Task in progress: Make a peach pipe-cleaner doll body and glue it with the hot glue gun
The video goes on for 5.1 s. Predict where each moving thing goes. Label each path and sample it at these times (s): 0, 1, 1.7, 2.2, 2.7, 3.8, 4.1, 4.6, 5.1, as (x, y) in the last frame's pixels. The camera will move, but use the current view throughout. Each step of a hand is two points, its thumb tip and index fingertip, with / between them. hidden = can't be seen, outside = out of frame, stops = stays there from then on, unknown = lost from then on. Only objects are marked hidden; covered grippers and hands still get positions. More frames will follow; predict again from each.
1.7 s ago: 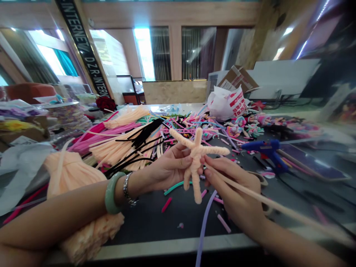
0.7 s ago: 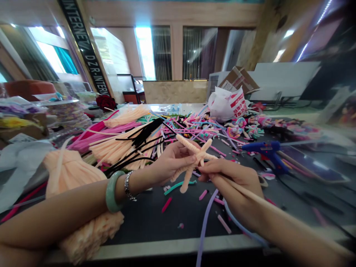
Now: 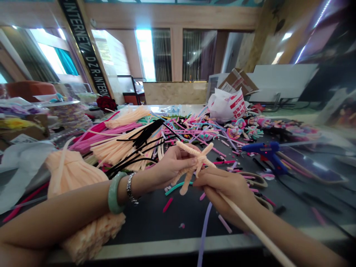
peach pipe-cleaner doll body: (200, 158) (203, 166) (197, 150) (196, 150) (199, 160) (201, 166) (204, 166) (201, 155) (198, 148)
left hand: (203, 161)/(200, 156) (204, 173)/(201, 168) (200, 156)/(201, 150) (198, 154)/(199, 152) (202, 163)/(196, 158) (201, 170)/(191, 168) (204, 171)/(181, 167) (201, 162)/(192, 154) (200, 155)/(200, 151)
right hand: (208, 184)/(195, 192) (206, 151)/(207, 148) (201, 156)/(200, 157) (208, 161)/(205, 176) (204, 164)/(201, 169) (191, 151)/(189, 151) (193, 149)/(188, 147) (203, 148)/(206, 147) (209, 139)/(215, 148)

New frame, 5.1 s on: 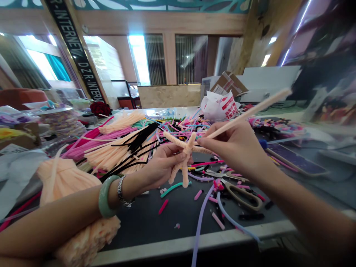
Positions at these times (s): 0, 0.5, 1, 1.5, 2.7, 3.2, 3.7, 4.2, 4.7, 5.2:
peach pipe-cleaner doll body: (188, 150) (186, 149) (186, 148) (188, 156) (197, 167) (196, 165) (194, 163) (191, 157) stops
left hand: (191, 156)/(191, 152) (191, 153)/(190, 150) (188, 152)/(189, 149) (188, 160)/(193, 156) (199, 171)/(203, 173) (199, 169)/(199, 168) (200, 166)/(197, 168) (196, 161)/(198, 160) (192, 161)/(192, 150) (193, 161)/(198, 161)
right hand: (198, 140)/(204, 148) (194, 163)/(189, 167) (194, 169)/(185, 157) (196, 162)/(195, 165) (200, 161)/(200, 165) (203, 159)/(204, 164) (199, 164)/(206, 170) (192, 172)/(191, 169) (193, 174)/(189, 164) (196, 176)/(192, 166)

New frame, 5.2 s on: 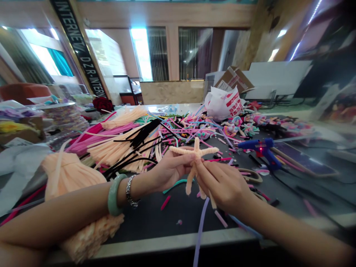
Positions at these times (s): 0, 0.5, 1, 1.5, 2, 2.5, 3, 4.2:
left hand: (196, 158)/(202, 159) (198, 155)/(202, 159) (197, 153)/(197, 155) (199, 157)/(197, 149) (200, 161)/(200, 150) (201, 162)/(200, 153) (201, 162)/(199, 157) (196, 156)/(178, 154)
right hand: (199, 173)/(195, 163) (195, 176)/(192, 169) (191, 188)/(189, 185) (224, 181)/(222, 180) (262, 157)/(281, 166) (262, 161)/(276, 168) (212, 160)/(206, 156) (201, 153)/(197, 144)

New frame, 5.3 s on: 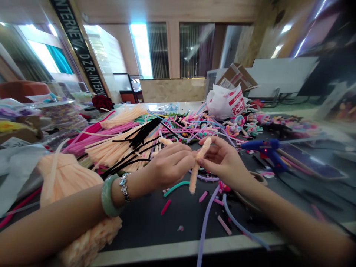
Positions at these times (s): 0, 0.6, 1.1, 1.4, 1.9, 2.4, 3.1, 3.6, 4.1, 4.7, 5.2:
peach pipe-cleaner doll body: (199, 156) (205, 152) (204, 155) (206, 154) (204, 151) (205, 153) (206, 155) (204, 157) stops
left hand: (194, 163)/(192, 167) (200, 158)/(198, 148) (195, 159)/(198, 152) (193, 155)/(198, 153) (195, 152)/(201, 149) (193, 157)/(200, 160) (197, 163)/(199, 166) (195, 162)/(202, 164) (202, 160)/(200, 158) (202, 162)/(196, 161) (200, 158)/(205, 158)
right hand: (198, 160)/(204, 147) (205, 152)/(208, 142) (204, 154)/(208, 149) (205, 152)/(206, 152) (204, 149)/(207, 150) (205, 150)/(209, 147) (204, 155)/(211, 148) (203, 159)/(210, 147) (201, 162)/(209, 150) (202, 165)/(208, 151) (202, 161)/(211, 148)

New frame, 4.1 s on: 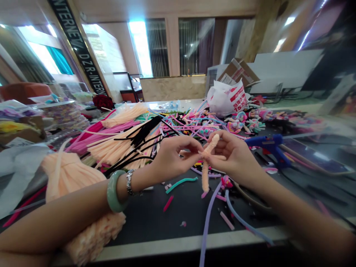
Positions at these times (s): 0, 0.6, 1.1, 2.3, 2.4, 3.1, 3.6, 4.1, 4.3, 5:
left hand: (203, 156)/(202, 154) (204, 158)/(197, 157) (202, 154)/(206, 154) (195, 159)/(205, 155) (195, 160)/(204, 155) (196, 162)/(204, 157) (194, 164)/(196, 161) (193, 163)/(194, 158) stops
right hand: (202, 159)/(210, 146) (204, 161)/(209, 147) (204, 158)/(212, 144) (202, 159)/(206, 149) (202, 159)/(205, 149) (203, 160)/(202, 149) (201, 160)/(199, 151) (201, 160)/(198, 155) (201, 160)/(197, 155) (200, 161)/(196, 157)

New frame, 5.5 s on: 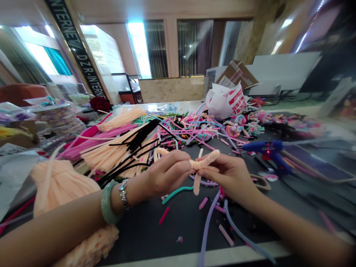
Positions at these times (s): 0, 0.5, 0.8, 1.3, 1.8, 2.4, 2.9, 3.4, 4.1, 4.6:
peach pipe-cleaner doll body: (197, 166) (198, 165) (199, 165) (201, 162) (200, 164) (199, 149) (199, 152) (196, 159) (191, 154) (190, 154)
left hand: (190, 171)/(191, 171) (189, 171)/(191, 172) (195, 171)/(191, 171) (195, 169)/(197, 164) (197, 171)/(196, 164) (195, 160)/(194, 158) (199, 160)/(197, 164) (200, 163)/(200, 166) (196, 157)/(195, 158) (193, 156)/(192, 158)
right hand: (198, 172)/(195, 167) (200, 167)/(197, 168) (204, 166)/(205, 171) (203, 164)/(201, 165) (203, 166)/(201, 166) (216, 148)/(206, 151) (206, 158)/(203, 155) (206, 160)/(204, 161) (211, 181)/(202, 177) (210, 173)/(205, 175)

